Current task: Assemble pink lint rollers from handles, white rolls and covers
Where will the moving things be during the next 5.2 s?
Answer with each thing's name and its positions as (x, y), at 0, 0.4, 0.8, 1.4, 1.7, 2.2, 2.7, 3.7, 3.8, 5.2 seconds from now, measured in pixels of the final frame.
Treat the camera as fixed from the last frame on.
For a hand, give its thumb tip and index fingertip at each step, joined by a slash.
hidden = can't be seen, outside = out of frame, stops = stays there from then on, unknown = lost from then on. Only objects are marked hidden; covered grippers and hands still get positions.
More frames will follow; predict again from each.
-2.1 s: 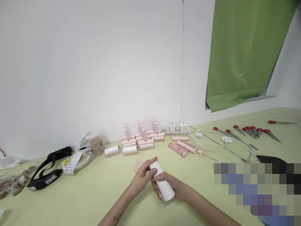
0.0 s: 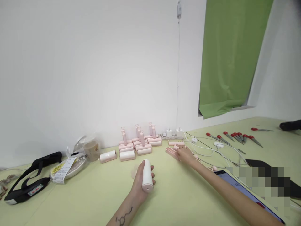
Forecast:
white lint roll: (147, 176) (148, 177) (145, 175) (152, 178) (152, 179) (163, 201) (164, 203) (165, 180) (165, 177) (160, 188)
pink roller frame: (173, 153) (170, 158) (166, 157) (158, 172) (161, 181) (169, 214) (171, 219) (167, 174) (168, 172) (159, 179)
translucent roller cover: (135, 173) (135, 173) (135, 173) (135, 173) (135, 173) (135, 173) (135, 173) (135, 173) (135, 173) (159, 192)
left hand: (146, 160)/(148, 164) (146, 161)/(148, 165) (140, 162)/(139, 163) (150, 163)/(149, 160) (160, 169)/(151, 161) (180, 217)/(174, 183) (179, 221)/(175, 189) (160, 186)/(151, 158) (153, 185)/(147, 157) (155, 195)/(150, 175)
right hand: (174, 152)/(174, 153) (173, 156)/(174, 156) (166, 159)/(164, 157) (158, 174)/(157, 172) (165, 172)/(162, 171) (179, 196)/(177, 196) (180, 194)/(179, 199) (164, 165)/(159, 161) (165, 162)/(160, 160) (170, 154)/(170, 152)

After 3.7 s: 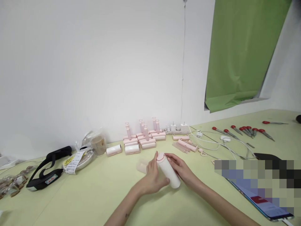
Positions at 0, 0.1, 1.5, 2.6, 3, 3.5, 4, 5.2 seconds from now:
white lint roll: (169, 172) (169, 170) (165, 179) (165, 178) (165, 178) (166, 179) (167, 182) (163, 188)
pink roller frame: (171, 166) (172, 164) (163, 171) (163, 171) (164, 171) (164, 172) (163, 180) (164, 180)
translucent roller cover: (142, 166) (142, 166) (163, 184) (164, 182) (164, 182) (166, 182) (168, 183) (164, 190)
clear pink handle tube: (180, 148) (180, 148) (176, 147) (162, 162) (163, 161) (161, 163) (163, 165) (160, 168)
pink heart-loop handle cap: (202, 152) (202, 152) (202, 152) (202, 152) (202, 152) (202, 152) (202, 152) (169, 151)
left hand: (164, 178)/(155, 152) (157, 177)/(151, 150) (159, 186)/(154, 167) (160, 185)/(156, 169) (160, 186)/(155, 171) (161, 187)/(155, 175) (166, 192)/(156, 183) (170, 162)/(169, 166)
right hand: (168, 158)/(163, 155) (168, 156)/(164, 154) (174, 148)/(174, 146) (165, 164)/(161, 159) (166, 164)/(165, 158) (158, 165)/(159, 158) (159, 164)/(161, 161) (167, 155)/(166, 153)

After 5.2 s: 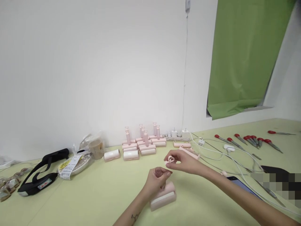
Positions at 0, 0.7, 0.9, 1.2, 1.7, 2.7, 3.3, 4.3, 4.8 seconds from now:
white lint roll: (163, 200) (165, 204) (165, 204) (168, 206) (166, 181) (164, 149) stops
white lint roll: (111, 154) (111, 154) (111, 154) (111, 154) (111, 154) (114, 157) (117, 164) (175, 177) (171, 189)
pink roller frame: (164, 191) (166, 197) (165, 196) (171, 199) (168, 175) (163, 144) stops
translucent roller cover: (164, 204) (165, 208) (165, 208) hidden hidden (164, 151) stops
translucent roller cover: (112, 158) (112, 158) (112, 158) (112, 158) (112, 158) (115, 160) (120, 168) (148, 174) (145, 181)
clear pink handle tube: (160, 178) (163, 182) (162, 181) hidden hidden (162, 137) stops
pink heart-loop handle cap: (170, 160) (159, 169) (159, 166) (161, 166) (161, 171) (162, 129) stops
round pink end cap: hidden hidden hidden hidden hidden hidden hidden (166, 170) (156, 177)
left hand: (171, 172)/(170, 176) (173, 190)/(172, 186) (173, 190)/(171, 188) (157, 167)/(165, 183) (173, 189)/(169, 181) (111, 162)/(111, 155) (119, 165)/(107, 163) (142, 180)/(140, 169) (155, 173)/(157, 173)
right hand: (168, 164)/(167, 162) (157, 174)/(161, 171) (153, 172)/(155, 172) (154, 176)/(147, 179) (159, 181)/(158, 176) (166, 152)/(163, 147) (157, 188)/(153, 183) (172, 165)/(166, 163) (166, 172)/(156, 169)

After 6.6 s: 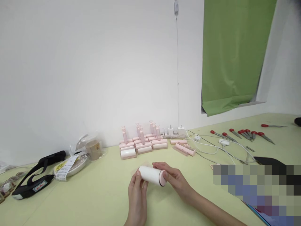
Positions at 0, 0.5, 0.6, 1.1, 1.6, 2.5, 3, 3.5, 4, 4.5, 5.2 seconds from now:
white lint roll: (151, 175) (152, 175) (152, 175) (152, 191) (154, 193) (152, 195) (148, 201) (148, 210) (149, 210) (137, 197) (151, 189)
pink roller frame: (185, 149) (185, 149) (185, 149) (183, 148) (180, 147) (162, 194) (160, 203) (160, 218) (162, 215) (147, 191) (151, 179)
translucent roller cover: (138, 175) (138, 175) (138, 175) (138, 175) (138, 175) (138, 175) (138, 175) (138, 175) (138, 175) (138, 175) (155, 198)
round pink end cap: (163, 178) (163, 179) (161, 181) (156, 211) hidden hidden hidden hidden hidden hidden hidden
left hand: (140, 171)/(143, 168) (141, 171)/(144, 169) (142, 170)/(144, 166) (149, 172)/(154, 178) (151, 172)/(161, 181) (147, 177)/(152, 177) (161, 185)/(150, 173) outside/(159, 202) (161, 222)/(159, 197) (138, 179)/(142, 176) (150, 201)/(147, 184)
right hand: (162, 172)/(153, 167) (162, 172)/(154, 160) (161, 177)/(152, 167) (173, 147)/(173, 147) (177, 147)/(178, 145) (161, 186)/(155, 185) (164, 179)/(161, 184) (165, 215)/(163, 212) (167, 211)/(167, 212) (162, 161)/(162, 161) (154, 182)/(149, 174)

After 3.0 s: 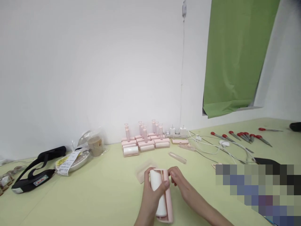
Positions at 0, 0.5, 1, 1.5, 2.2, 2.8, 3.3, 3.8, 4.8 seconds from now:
white lint roll: (158, 193) (158, 202) (160, 202) (147, 190) (159, 182) (163, 191) (170, 196) stops
pink roller frame: (168, 196) (167, 210) (169, 207) (154, 185) (157, 174) (161, 182) (168, 186) stops
translucent roller cover: (144, 171) (144, 171) (144, 171) (144, 171) (163, 191) (164, 195) (171, 201) stops
clear pink handle tube: (177, 158) (177, 158) (177, 158) (177, 158) (177, 158) (177, 158) (173, 160) (170, 176) (167, 178)
left hand: (168, 179)/(156, 169) (168, 224)/(166, 196) (169, 214)/(166, 191) (145, 174)/(147, 171) (156, 195)/(151, 179) (156, 199)/(153, 179) (162, 203)/(158, 184) stops
right hand: (171, 174)/(167, 179) (172, 208)/(169, 206) (174, 204)/(173, 205) (167, 158)/(166, 158) (160, 178)/(154, 169) (163, 180)/(158, 171) (177, 163)/(173, 159) (175, 177)/(167, 175) (170, 182)/(159, 173)

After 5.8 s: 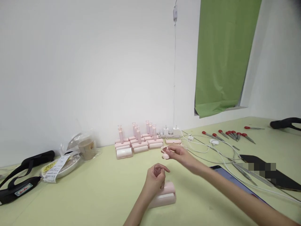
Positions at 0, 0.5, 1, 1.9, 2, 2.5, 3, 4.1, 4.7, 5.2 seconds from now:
white lint roll: (163, 199) (163, 199) (162, 198) (162, 189) (161, 188) (159, 187) (157, 188) (118, 163) (123, 155) (123, 155)
white lint roll: (124, 152) (124, 152) (124, 152) (124, 152) (124, 152) (124, 152) (124, 152) (153, 174) (156, 175) (163, 172)
pink roller frame: (165, 189) (165, 190) (165, 188) (164, 182) (164, 182) (162, 182) (161, 183) (117, 159) (122, 151) (122, 151)
translucent roller cover: (163, 203) (164, 203) (163, 202) (162, 192) (162, 192) (159, 190) (157, 192) (119, 166) (123, 158) (123, 158)
translucent roller cover: (125, 156) (125, 156) (125, 156) (125, 156) (125, 156) (125, 156) (125, 156) (153, 180) (158, 181) (146, 161)
clear pink handle tube: (159, 175) (158, 175) (158, 175) hidden hidden hidden hidden (115, 150) (121, 142) (121, 142)
pink heart-loop handle cap: (165, 153) (156, 163) (157, 161) (156, 158) (156, 159) (156, 158) (151, 157) (113, 142) (120, 134) (120, 134)
left hand: (167, 168)/(167, 172) (166, 169)/(162, 177) (166, 174)/(162, 180) (161, 165)/(162, 177) (158, 167)/(162, 180) (161, 168)/(165, 181) (164, 171)/(162, 183) (113, 166)/(110, 160) (148, 165)/(143, 164) (145, 153)/(141, 151)
right hand: (167, 151)/(163, 154) (158, 161)/(157, 165) (150, 165)/(154, 164) (155, 175)/(150, 179) (154, 175)/(151, 180) (154, 174)/(152, 181) (152, 167)/(147, 169) (161, 178)/(156, 174) (158, 167)/(151, 173) (163, 164)/(155, 168)

